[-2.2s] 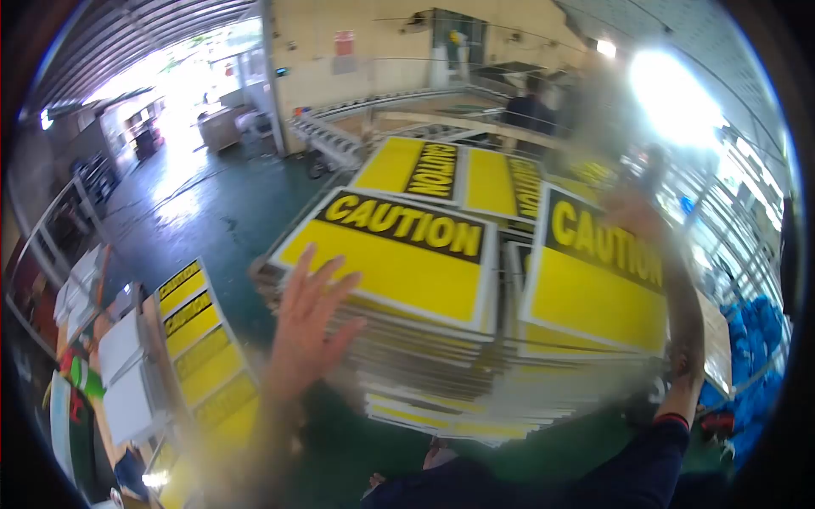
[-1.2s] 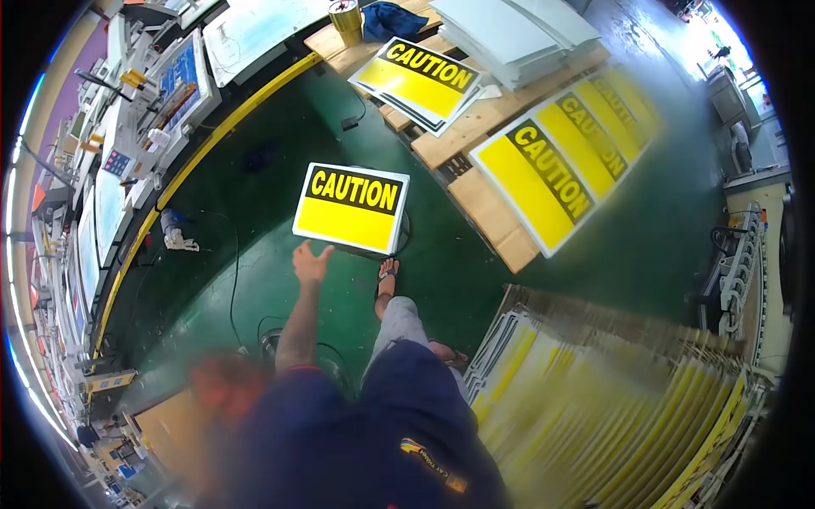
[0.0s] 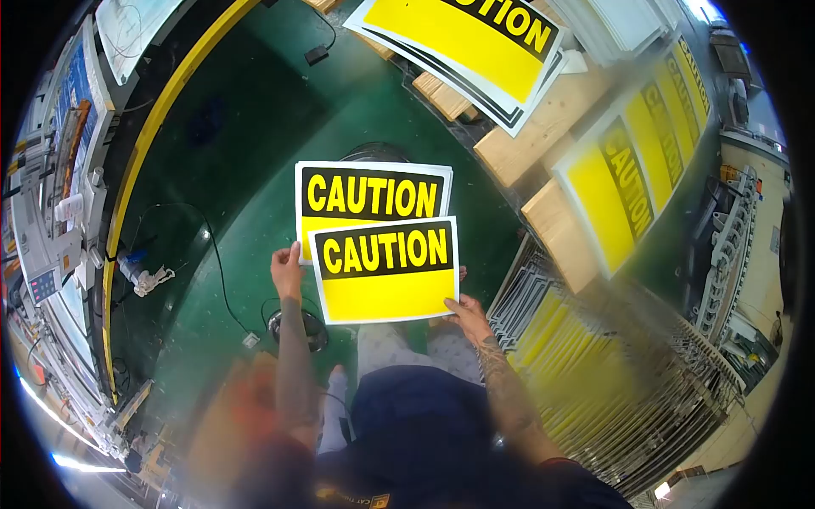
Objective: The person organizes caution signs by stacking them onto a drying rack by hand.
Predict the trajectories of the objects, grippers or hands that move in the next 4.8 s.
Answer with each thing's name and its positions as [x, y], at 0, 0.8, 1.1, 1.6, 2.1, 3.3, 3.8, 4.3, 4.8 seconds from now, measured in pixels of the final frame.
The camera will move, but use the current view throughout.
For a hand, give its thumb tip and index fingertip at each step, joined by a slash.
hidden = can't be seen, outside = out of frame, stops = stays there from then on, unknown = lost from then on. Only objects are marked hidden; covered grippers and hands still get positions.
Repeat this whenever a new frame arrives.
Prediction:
yellow caution sign: [386, 270] [382, 279] [366, 270] [567, 25] outside outside stops
yellow caution sign: [372, 204] [348, 216] [325, 206] outside hidden hidden hidden hidden hidden
stack of yellow caution signs: [458, 41] [458, 41] [458, 41] [458, 41] [458, 41] [480, 15] [527, 28] outside outside
left hand: [294, 246]/[292, 253] [296, 291]/[299, 281] [278, 316]/[280, 298] outside [386, 312]/[388, 304] [435, 26]/[411, 19] [486, 47]/[440, 14] [420, 15]/[392, 5] outside
right hand: [445, 299]/[442, 295] [456, 306]/[449, 298] [447, 300]/[443, 274] [679, 135]/[660, 111] [644, 36]/[646, 45] [599, 131]/[605, 113] [557, 30]/[564, 12] outside [588, 166]/[583, 146]

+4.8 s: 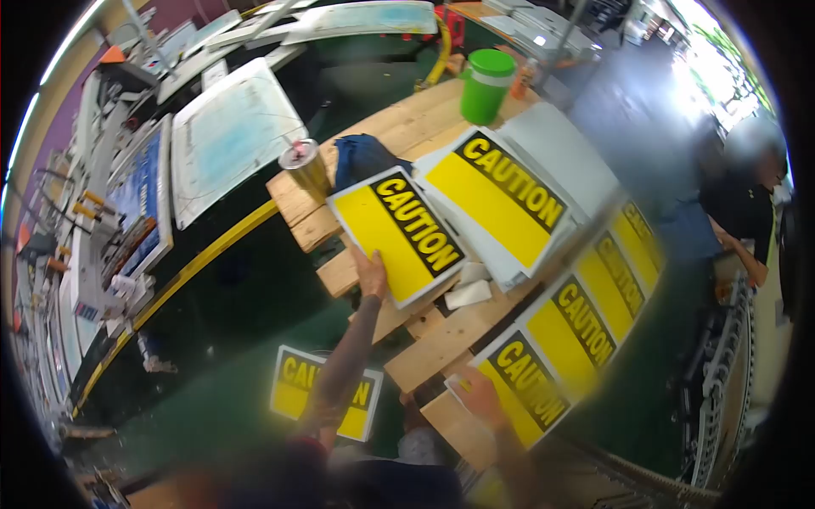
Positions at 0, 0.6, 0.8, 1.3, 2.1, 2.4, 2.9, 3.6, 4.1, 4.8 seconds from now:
left hand: [373, 248]/[350, 236] [327, 176]/[304, 158] [393, 235]/[381, 215] outside unknown
right hand: [453, 383]/[454, 368] [454, 401]/[452, 392] [463, 441]/[463, 430] unknown

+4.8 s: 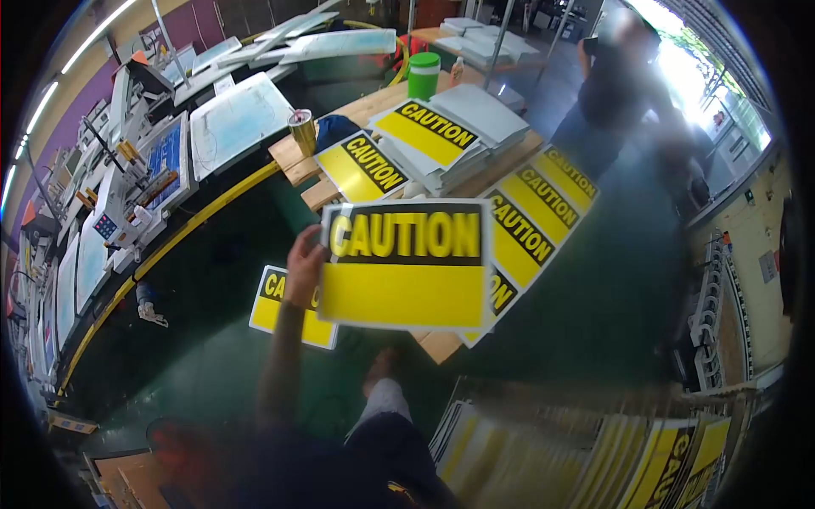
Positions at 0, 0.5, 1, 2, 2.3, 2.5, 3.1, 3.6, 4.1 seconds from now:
yellow caution sign: hidden hidden hidden [683, 459] [673, 477] hidden hidden hidden hidden
yellow caution sign: [405, 265] [350, 179] [355, 174] stops
yellow caution sign: hidden hidden hidden [702, 468] hidden [678, 462] [653, 451] hidden hidden
yellow caution sign: hidden hidden hidden hidden hidden hidden hidden outside [640, 496]
left hand: [326, 242]/[324, 224] [321, 140]/[324, 135] [428, 199]/[448, 196] [707, 371]/[720, 332] [720, 384]/[709, 383] [726, 431]/[711, 436] [708, 448]/[724, 412] [687, 484]/[699, 467] [694, 476]/[702, 466]
right hand: [636, 447]/[640, 433] [605, 326]/[610, 331] [624, 374]/[629, 381] [676, 502]/[687, 494] unknown

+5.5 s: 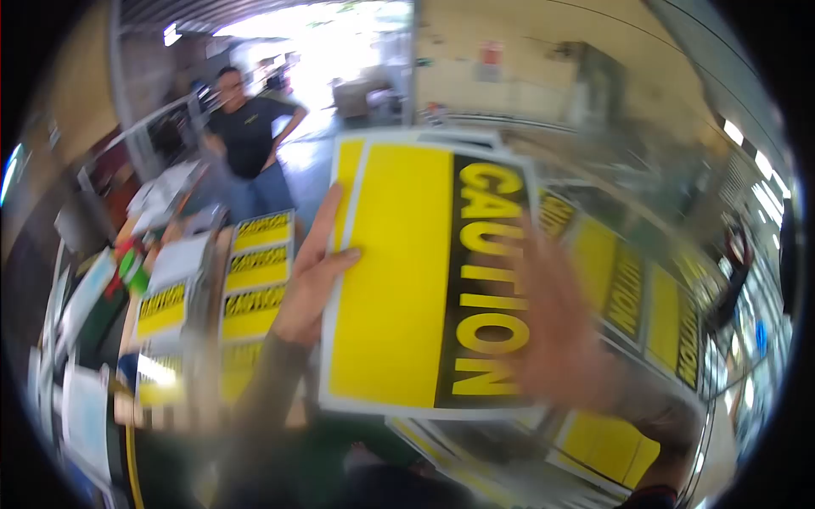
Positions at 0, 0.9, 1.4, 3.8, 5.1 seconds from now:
yellow caution sign: [433, 277] [254, 406] [211, 475] hidden hidden
yellow caution sign: hidden hidden hidden [506, 316] [569, 221]
wire rack shelf: hidden hidden hidden [647, 158] [656, 173]
left hand: [360, 254]/[345, 187] [221, 417]/[206, 408] [224, 486]/[226, 497] [401, 253]/[395, 201] [491, 172]/[500, 172]
right hand: [488, 327]/[518, 245] [266, 405]/[270, 387] [200, 450]/[187, 438] [658, 140]/[670, 111] [591, 234]/[585, 233]

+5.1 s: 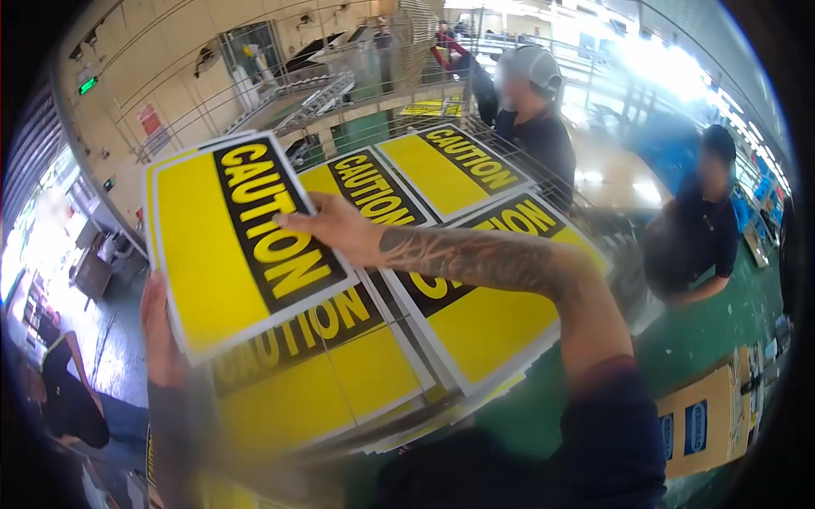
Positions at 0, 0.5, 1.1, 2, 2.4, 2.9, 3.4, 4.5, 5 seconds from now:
yellow caution sign: [242, 239] [355, 208] [378, 188] [460, 160] [469, 157] [514, 275] [516, 303] [520, 174] [364, 189]
left hand: [165, 275]/[176, 259] [299, 235]/[299, 232] [315, 219]/[294, 208] [407, 172]/[395, 169] [486, 176]/[473, 170] [594, 325]/[587, 309] [543, 341]/[547, 329] [512, 251]/[421, 217] [504, 466]/outside
right hand: [278, 216]/[280, 215] [375, 197]/[397, 185] [409, 152]/[402, 151] [476, 142]/[482, 151] [488, 116]/[471, 117] [477, 237]/[456, 217] [491, 256]/[466, 225] [580, 181]/[567, 141] [526, 100]/[492, 75]

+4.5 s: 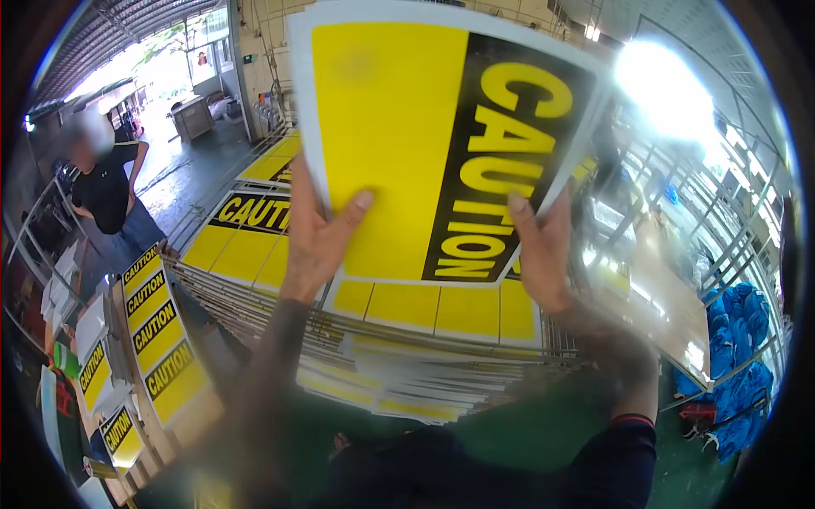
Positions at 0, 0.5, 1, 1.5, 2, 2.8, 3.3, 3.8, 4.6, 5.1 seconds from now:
yellow caution sign: [439, 153] [300, 106] outside outside [188, 501] hidden hidden hidden hidden hidden
yellow caution sign: [242, 239] [242, 239] [242, 239] [242, 239] [242, 239] [242, 239] [265, 237] [296, 176] [291, 160] [342, 131]
yellow caution sign: [298, 156] [298, 156] [298, 156] [298, 156] [298, 156] [298, 156] [298, 156] [291, 130] [280, 85] hidden
yellow caution sign: [377, 161] [377, 161] [377, 161] [377, 161] [377, 161] [377, 161] [377, 161] [377, 161] [377, 161] [404, 181]
wire rack shelf: hidden hidden hidden hidden hidden [326, 160] [376, 60] [395, 43] stops
left hand: [371, 189]/[327, 136] [211, 245]/[151, 219] [229, 506]/[232, 504] outside outside [180, 315]/[182, 311] [192, 227]/[187, 201] [226, 119]/[234, 129] [244, 121]/[258, 128] [305, 100]/[313, 108]
right hand: [515, 195]/[535, 161] [465, 91]/[459, 71] [174, 485]/[154, 478] [201, 505]/[188, 505] [199, 507]/[195, 500] [299, 224]/[319, 219] outside [324, 149]/[326, 155] [329, 154]/[342, 159] [391, 124]/[390, 134]

